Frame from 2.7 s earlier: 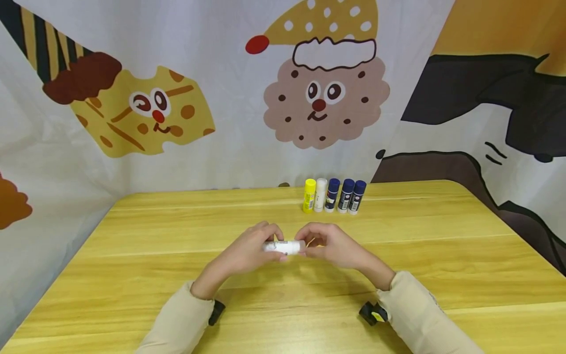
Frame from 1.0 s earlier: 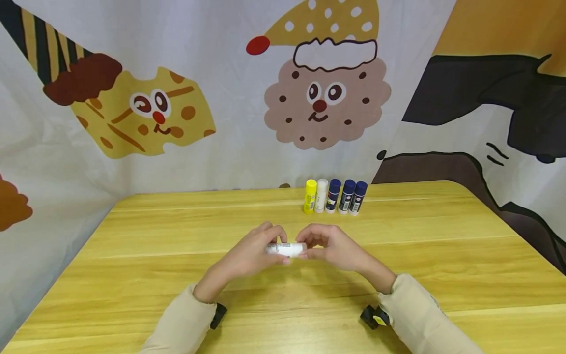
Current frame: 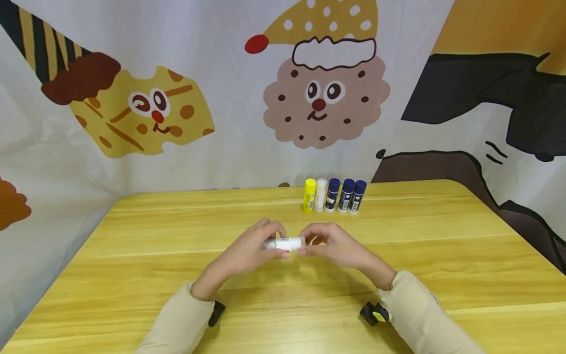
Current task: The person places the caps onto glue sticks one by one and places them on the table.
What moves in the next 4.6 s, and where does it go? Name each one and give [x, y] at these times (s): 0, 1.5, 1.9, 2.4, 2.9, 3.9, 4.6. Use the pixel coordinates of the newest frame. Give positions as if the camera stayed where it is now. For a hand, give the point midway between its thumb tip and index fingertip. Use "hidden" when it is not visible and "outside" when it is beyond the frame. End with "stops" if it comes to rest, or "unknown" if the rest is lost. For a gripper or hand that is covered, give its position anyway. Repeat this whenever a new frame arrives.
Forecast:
white glue stick: [285, 244] [290, 239] [297, 242] [308, 235] [321, 229] [336, 224] [356, 215]
left hand: [288, 251] [286, 246] [284, 244] [282, 242] [279, 238] unknown
right hand: [300, 249] [305, 239] [308, 235] [317, 227] [325, 219] [339, 215] [360, 206]

